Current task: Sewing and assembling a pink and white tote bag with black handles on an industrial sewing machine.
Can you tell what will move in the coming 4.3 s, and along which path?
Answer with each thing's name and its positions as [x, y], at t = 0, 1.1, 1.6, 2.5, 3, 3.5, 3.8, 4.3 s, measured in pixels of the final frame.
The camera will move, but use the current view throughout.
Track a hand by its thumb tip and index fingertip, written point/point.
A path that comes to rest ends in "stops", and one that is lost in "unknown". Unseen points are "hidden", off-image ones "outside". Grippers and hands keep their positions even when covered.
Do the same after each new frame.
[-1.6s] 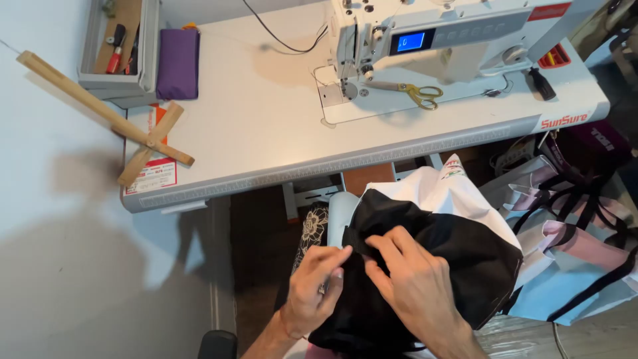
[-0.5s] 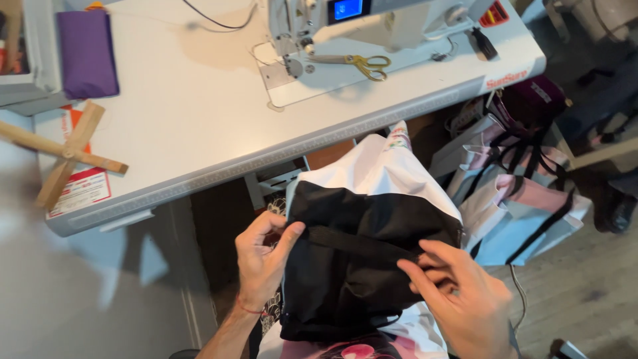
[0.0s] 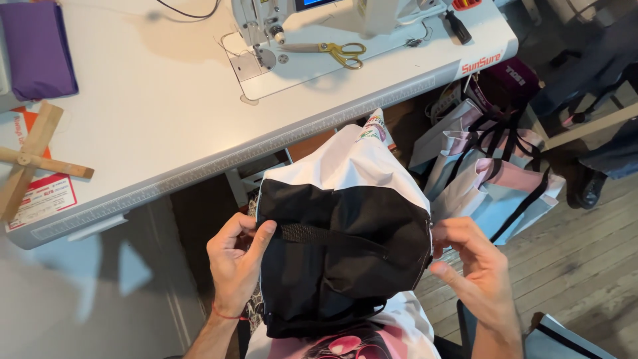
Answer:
pink and white tote bag with black handles: [344, 234] [349, 224] [373, 224] [506, 306] [558, 357] outside outside outside
left hand: [271, 224]/[265, 235] [343, 267]/[348, 260] [373, 274]/[387, 255] outside outside outside outside outside
right hand: [431, 267]/[432, 236] [412, 254]/[412, 237] [427, 270]/[429, 265] [534, 357]/[533, 334] outside outside outside outside

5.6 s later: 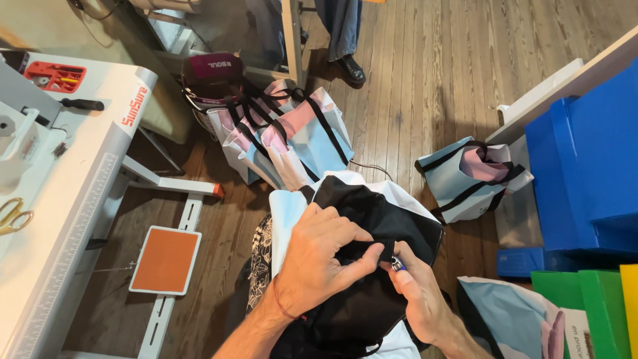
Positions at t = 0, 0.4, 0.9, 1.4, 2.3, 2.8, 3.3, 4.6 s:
left hand: [378, 252]/[367, 243] [375, 255]/[363, 247] [373, 257]/[359, 249] [373, 259]/[359, 250] [372, 262]/[359, 253] [374, 267]/[358, 257] [373, 269]/[360, 259] [371, 262]/[357, 252]
right hand: [400, 270]/[379, 255] [400, 276]/[383, 268] [402, 275]/[385, 266] [400, 276]/[382, 272] [399, 273]/[387, 277] [400, 270]/[383, 267] [399, 270]/[383, 266] [394, 273]/[382, 275]

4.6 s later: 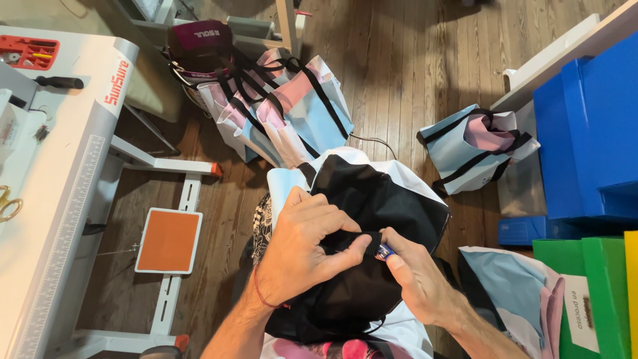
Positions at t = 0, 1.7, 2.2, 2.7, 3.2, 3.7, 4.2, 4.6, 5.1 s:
pink and white tote bag with black handles: [364, 234] [379, 241] [357, 242] [304, 251] [274, 260] [244, 261] [281, 252] [285, 295] outside
left hand: [366, 246]/[352, 237] [384, 254]/[374, 244] [369, 263]/[359, 253] [347, 321]/[324, 272] [279, 295]/[262, 303] [173, 286]/[173, 273] [109, 319]/[110, 297] outside outside
right hand: [391, 255]/[379, 256] outside [433, 242]/[410, 227] [372, 280]/[361, 260] [356, 196]/[348, 193] [307, 175]/[314, 179] [425, 263]/[416, 223] [444, 335]/[440, 283] [439, 316]/[440, 301]

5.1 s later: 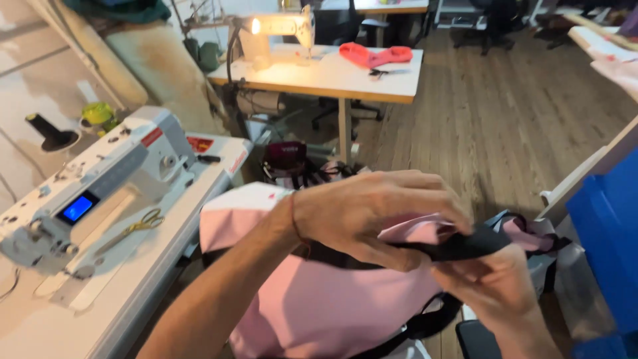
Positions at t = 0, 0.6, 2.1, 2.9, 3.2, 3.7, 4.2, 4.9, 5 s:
pink and white tote bag with black handles: [334, 279] [343, 211] [328, 296] [312, 304] [308, 308] [317, 301] [317, 305] [322, 307] [324, 307]
small metal sewing pin: hidden hidden hidden [303, 262] [306, 265] [313, 247] [310, 247] [311, 258] [313, 261]
left hand: [419, 266]/[454, 224] [390, 115]/[413, 88] [280, 284]/[269, 273] [290, 291]/[290, 274] [293, 301]/[289, 278] [273, 314]/[269, 264] [310, 282]/[298, 263] [308, 277]/[298, 264] [303, 276]/[296, 262]
right hand: [437, 268]/[434, 247] [436, 88]/[453, 67] [331, 264]/[326, 254] [316, 265]/[319, 250] [323, 266]/[322, 250] [328, 257]/[333, 243] [322, 253]/[330, 244] [323, 260]/[330, 254] [328, 264]/[335, 258]

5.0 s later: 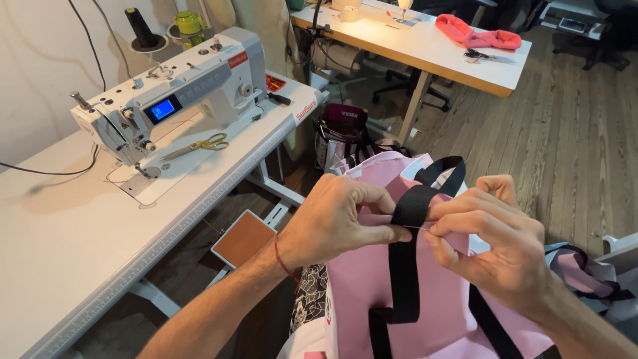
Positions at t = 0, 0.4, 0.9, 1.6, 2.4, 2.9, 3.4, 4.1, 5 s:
pink and white tote bag with black handles: [414, 274] [417, 273] [419, 273] [421, 275] [423, 274] [423, 275] [430, 263] [416, 266] [379, 234]
small metal sewing pin: [415, 227] [430, 238] [427, 239] [419, 240] [422, 237] [427, 240] [410, 246] hidden [318, 135]
left hand: [399, 239]/[393, 223] [402, 235]/[392, 220] [404, 238]/[389, 223] [408, 239]/[399, 220] [396, 241]/[404, 231] [395, 242]/[402, 233] [388, 247]/[399, 234] [385, 191]/[370, 183] [307, 142]/[294, 152]
right hand: [428, 236]/[444, 232] [436, 235]/[451, 234] [434, 236]/[450, 239] [429, 241]/[439, 233] [430, 243]/[447, 234] [436, 246]/[442, 231] [431, 247]/[445, 226] [445, 246]/[460, 215] [455, 271]/[451, 286]

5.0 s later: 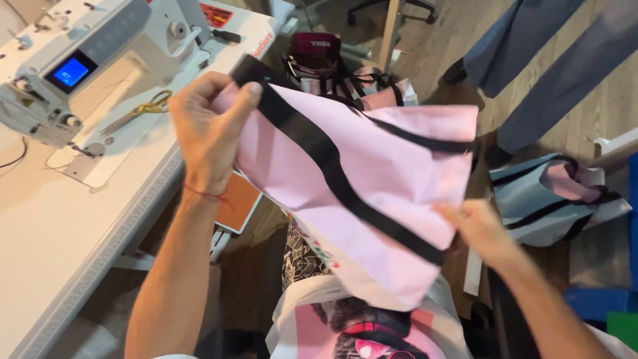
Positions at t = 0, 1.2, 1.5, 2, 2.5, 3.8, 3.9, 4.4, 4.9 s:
pink and white tote bag with black handles: [359, 184] [383, 215] [380, 207] [369, 209] [369, 213] [320, 214] [312, 215] [294, 206] [305, 215]
small metal sewing pin: hidden hidden [478, 228] [463, 226] [463, 217] [245, 96] [227, 103] [207, 96] [201, 109]
left hand: [254, 91]/[241, 106] [273, 255]/[269, 248] [284, 239]/[271, 231] [454, 220]/[465, 210] [454, 228]/[455, 220] [397, 219]/[398, 212] [388, 213]/[390, 209] [364, 194]/[365, 190] [371, 185]/[370, 179]
right hand: [442, 208]/[439, 223] [493, 250]/[502, 229] [476, 242]/[491, 225] [460, 234]/[469, 225] [468, 227]/[476, 227] [258, 97]/[259, 92] [232, 103]/[233, 99] [220, 102]/[221, 97] [382, 197]/[387, 176]

